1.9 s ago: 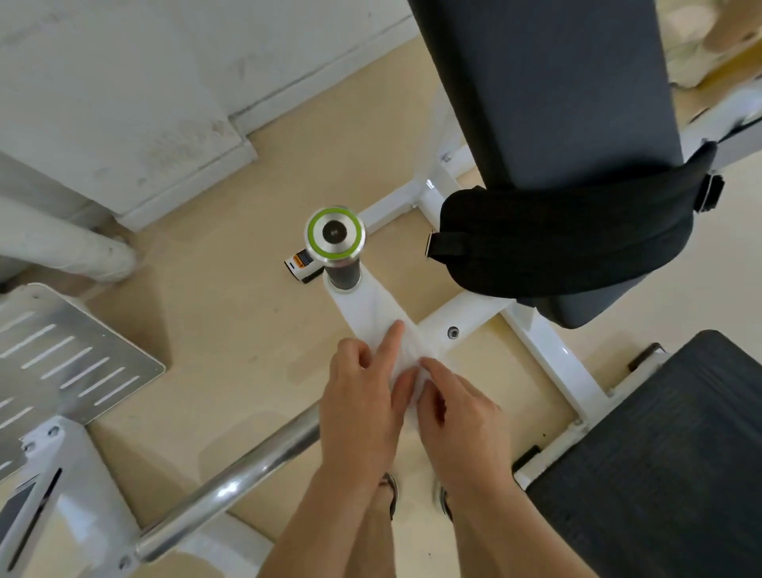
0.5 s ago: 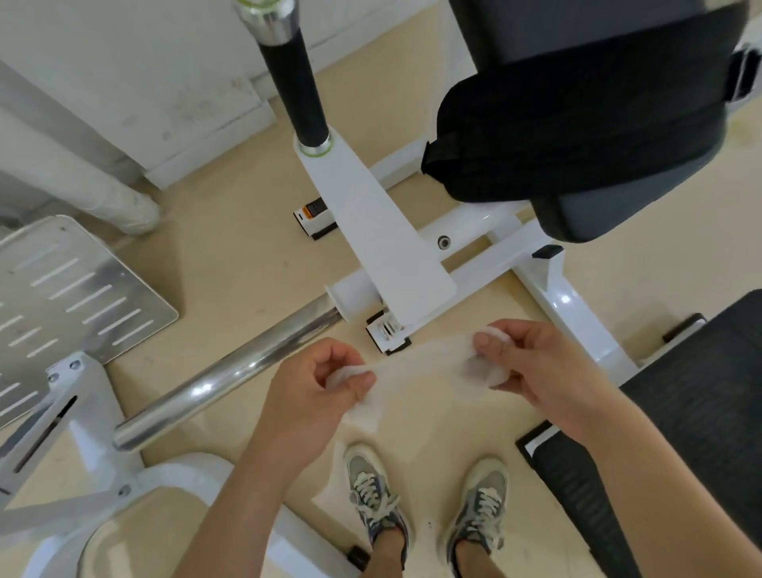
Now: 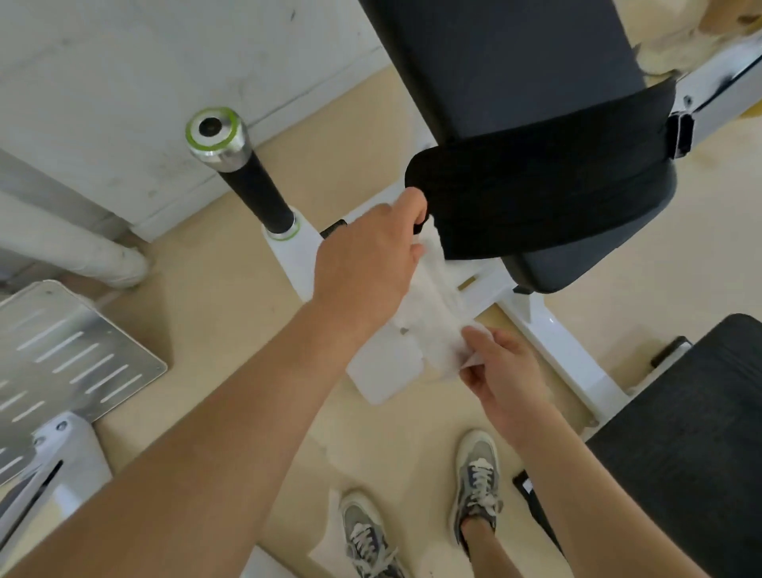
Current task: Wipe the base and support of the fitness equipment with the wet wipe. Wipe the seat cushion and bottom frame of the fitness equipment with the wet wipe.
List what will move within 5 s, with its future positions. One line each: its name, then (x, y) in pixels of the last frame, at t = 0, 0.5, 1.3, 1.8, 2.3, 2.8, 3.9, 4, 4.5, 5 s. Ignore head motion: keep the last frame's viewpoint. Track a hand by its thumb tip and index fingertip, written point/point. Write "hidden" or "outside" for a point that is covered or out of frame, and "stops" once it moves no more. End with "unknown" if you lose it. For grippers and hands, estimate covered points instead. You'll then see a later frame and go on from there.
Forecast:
white wet wipe: (436, 304) (430, 313) (423, 287) (418, 275) (425, 219) (507, 178) (430, 278) (436, 267) (483, 156) (496, 27)
black padded belt: (545, 185) (545, 185) (549, 176) (524, 103) (524, 169) (546, 232) (477, 321) (479, 319) (482, 312) (482, 312)
left hand: (422, 236)/(413, 212) (419, 320)/(383, 282) (397, 310)/(392, 286) (399, 295)/(399, 287) (387, 226)/(404, 225) (522, 174)/(500, 148) (440, 275)/(409, 270) (451, 266)/(432, 258) (450, 130)/(468, 136) (472, 35)/(450, 16)
right hand: (463, 331)/(458, 337) (442, 313)/(434, 312) (514, 241)/(522, 157) (529, 118)/(519, 68) (525, 227)/(505, 161) (590, 195)/(602, 188) (477, 282)/(479, 255) (477, 277)/(470, 259) (486, 118)/(496, 151) outside

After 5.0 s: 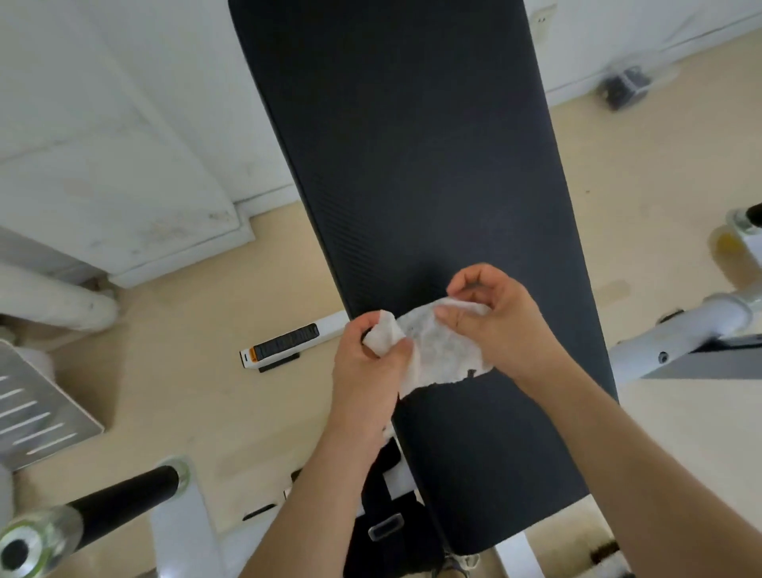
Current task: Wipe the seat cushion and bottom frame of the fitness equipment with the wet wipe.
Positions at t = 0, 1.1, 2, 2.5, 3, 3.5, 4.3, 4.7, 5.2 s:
white wet wipe: (432, 346) (358, 163) (323, 63) (390, 152) (496, 227) (533, 271) (541, 347) (537, 329) (547, 305)
left hand: (409, 339)/(392, 313) (272, 113)/(263, 92) (277, 116)/(262, 110) (274, 112)/(262, 105) (375, 169)/(384, 96) (418, 196)/(422, 157) (473, 350)/(483, 348) (475, 308)/(490, 283) (478, 313)/(491, 282)
right hand: (436, 308)/(447, 292) (324, 174)/(317, 112) (266, 69)/outside (348, 160)/(379, 92) (450, 223)/(494, 171) (506, 250)/(557, 222) (527, 323)/(563, 295) (507, 309)/(546, 289) (514, 289)/(546, 260)

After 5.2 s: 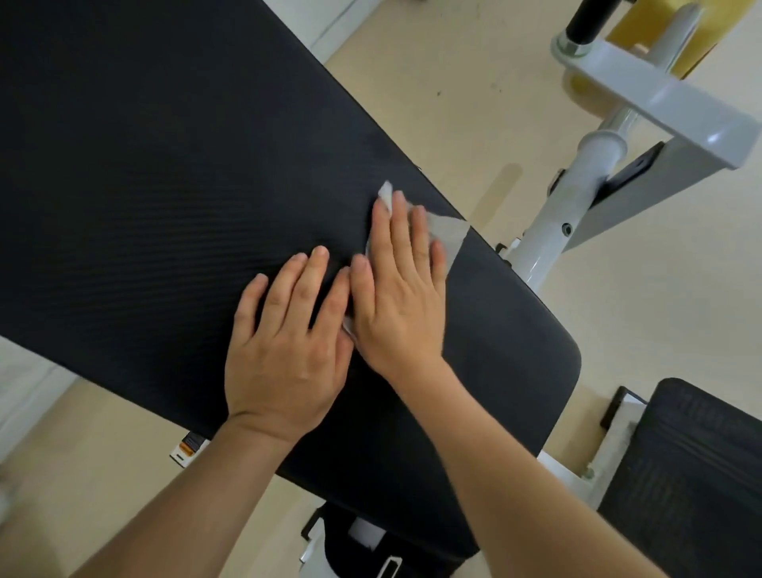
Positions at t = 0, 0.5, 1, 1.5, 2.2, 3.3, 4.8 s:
white wet wipe: (407, 256) (382, 228) (406, 403) (455, 454) (410, 459) outside (308, 279)
black padded belt: (375, 554) (375, 554) (375, 554) (375, 554) outside (357, 577) (305, 267)
left hand: (332, 311)/(331, 264) (334, 312)/(333, 284) (360, 359)/(358, 311) (312, 543)/(329, 525) outside/(347, 577) (287, 568)/(279, 526) (179, 449)/(153, 465)
right hand: (357, 259)/(381, 202) (342, 247)/(340, 185) (355, 420)/(375, 359) (425, 446)/(457, 395) (366, 474)/(403, 417) outside (336, 293)/(291, 215)

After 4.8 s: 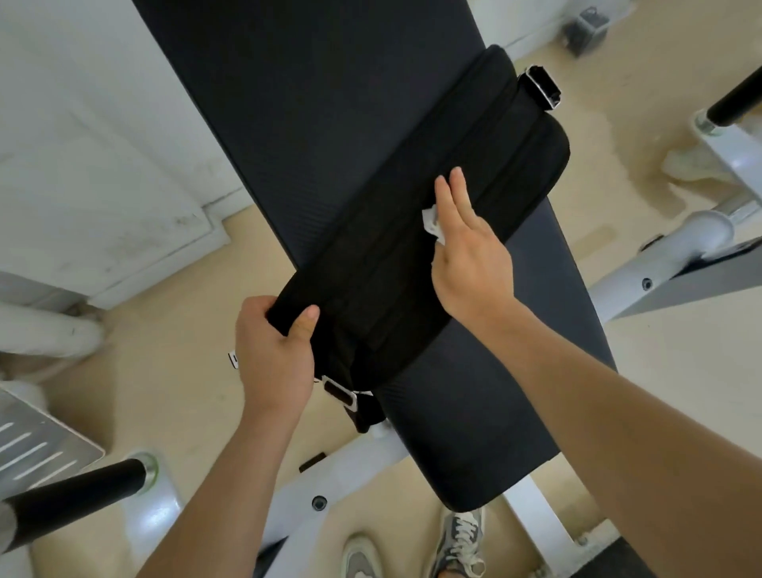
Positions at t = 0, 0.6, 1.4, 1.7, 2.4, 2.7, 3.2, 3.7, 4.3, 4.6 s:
white wet wipe: (433, 223) (512, 311) (507, 439) (523, 419) (598, 334) (562, 318) (556, 425) (480, 501) (417, 549) (407, 476)
black padded belt: (417, 226) (423, 219) (377, 231) stops
left hand: (306, 302)/(287, 305) (368, 353)/(389, 310) (401, 499)/(428, 487) (426, 483)/(450, 474) (474, 375)/(486, 355) (479, 376)/(486, 357) (473, 378)/(486, 359) (462, 510)/(477, 515) (419, 533)/(424, 529) (398, 480)/(401, 474)
right hand: (449, 241)/(442, 173) (526, 301)/(536, 251) (491, 442)/(537, 427) (507, 417)/(557, 408) (574, 344)/(610, 327) (528, 347)/(550, 313) (505, 444)/(546, 417) (465, 520)/(463, 490) (425, 515)/(423, 500) (425, 464)/(420, 464)

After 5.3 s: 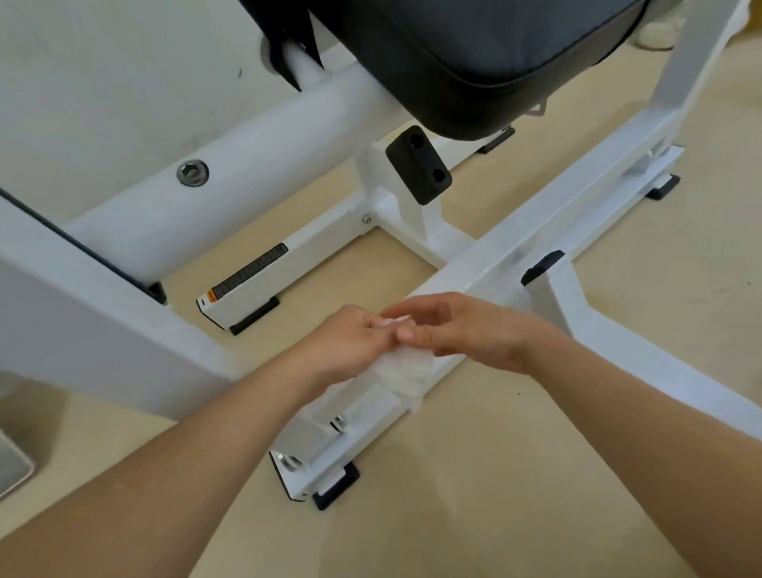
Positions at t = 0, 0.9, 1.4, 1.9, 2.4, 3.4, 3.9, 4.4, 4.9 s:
white wet wipe: (402, 364) (365, 407) (383, 372) (399, 340) (415, 311) (435, 296) (444, 289) (436, 321) (424, 364)
left hand: (416, 323)/(382, 350) (319, 349)/(333, 337) (338, 333)/(333, 265) (384, 351)/(381, 293) (423, 332)/(399, 289) (551, 227)/(533, 180) (459, 313)/(430, 268) (357, 386)/(341, 328) (409, 380)/(431, 354)
right hand: (391, 323)/(378, 313) (359, 368)/(401, 379) (318, 397)/(315, 393) (368, 377)/(358, 308) (496, 337)/(469, 286) (614, 313)/(608, 267) (509, 315)/(490, 256) (486, 378)/(457, 338) (399, 329)/(380, 350)

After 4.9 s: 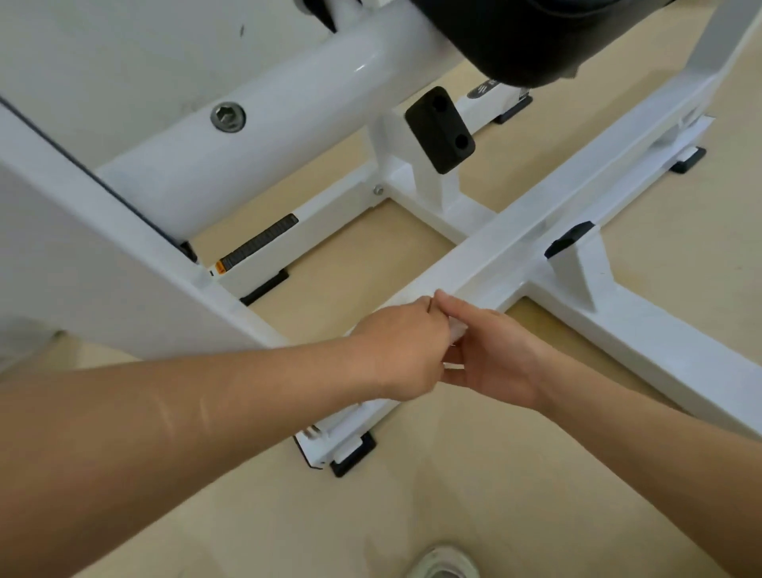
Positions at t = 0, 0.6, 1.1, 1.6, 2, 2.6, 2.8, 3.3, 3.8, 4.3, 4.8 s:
white wet wipe: (452, 334) (475, 402) (409, 377) (409, 359) (477, 310) (523, 285) (473, 320) (516, 282) (507, 297) (565, 254) (524, 235)
left hand: (437, 349)/(457, 324) (447, 396)/(448, 380) (394, 425)/(399, 383) (433, 403)/(414, 356) (447, 397)/(452, 340) (439, 416)/(449, 366) (448, 386)/(460, 351) (455, 390)/(471, 371) (476, 275)/(498, 246) (563, 242)/(544, 249) (527, 196)/(512, 194)
right hand: (431, 297)/(407, 319) (458, 393)/(437, 326) (430, 369)/(418, 324) (425, 384)/(406, 361) (488, 344)/(482, 304) (495, 317)/(495, 280) (453, 350)/(445, 317) (491, 315)/(485, 299) (511, 322)/(494, 294) (599, 222)/(580, 224) (587, 230)/(571, 224)

